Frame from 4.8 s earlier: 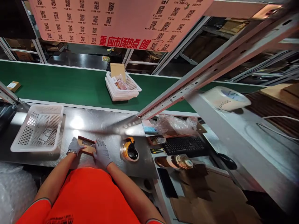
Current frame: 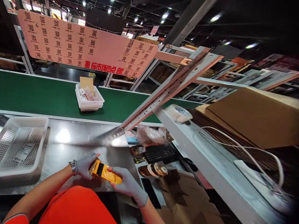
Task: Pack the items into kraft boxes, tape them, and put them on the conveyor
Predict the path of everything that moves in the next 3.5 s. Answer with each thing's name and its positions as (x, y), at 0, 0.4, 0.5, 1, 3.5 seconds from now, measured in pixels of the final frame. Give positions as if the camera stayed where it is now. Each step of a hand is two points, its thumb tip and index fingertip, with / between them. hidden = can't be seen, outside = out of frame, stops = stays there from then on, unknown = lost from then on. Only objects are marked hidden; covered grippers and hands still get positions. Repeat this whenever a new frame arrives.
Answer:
small kraft box: (95, 168) (75, 165) (73, 165) (75, 166) (77, 154)
yellow tape dispenser: (106, 173) (88, 167) (92, 169) (90, 169) (109, 152)
white shipping label: (23, 153) (23, 153) (23, 153) (23, 153) (79, 152)
left hand: (92, 180)/(101, 155) (65, 172)/(71, 160) (60, 170)/(66, 158) (76, 177)/(77, 160) (78, 159)/(77, 161)
right hand: (112, 184)/(107, 171) (93, 177)/(88, 167) (96, 176)/(92, 166) (97, 175)/(92, 167) (79, 163)/(76, 164)

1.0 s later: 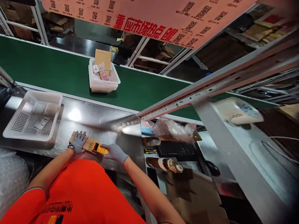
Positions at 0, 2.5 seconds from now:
small kraft box: (85, 143) (88, 134)
yellow tape dispenser: (99, 149) (122, 139)
white shipping label: (41, 124) (90, 133)
left hand: (85, 152)/(88, 138) (89, 140)/(87, 141)
right hand: (106, 156)/(101, 148) (90, 143)/(87, 143)

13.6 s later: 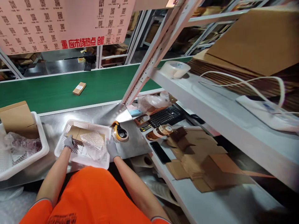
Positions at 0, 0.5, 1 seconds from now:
white perforated plastic basket: (84, 144) (88, 132) (96, 124)
folding kraft box blank: hidden (68, 128) (69, 137)
right hand: (108, 139)/(107, 135) (107, 130)/(106, 130) (110, 125)/(111, 122)

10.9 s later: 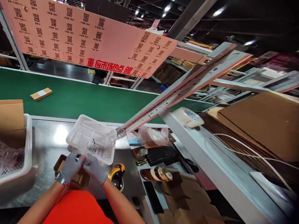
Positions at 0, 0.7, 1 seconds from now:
clear bubble wrap pouch: (82, 149) (76, 147) hidden
thin dark pen-like item: (94, 141) (100, 135) (103, 132)
left hand: (82, 156)/(81, 157) (69, 151)/(68, 156) unknown

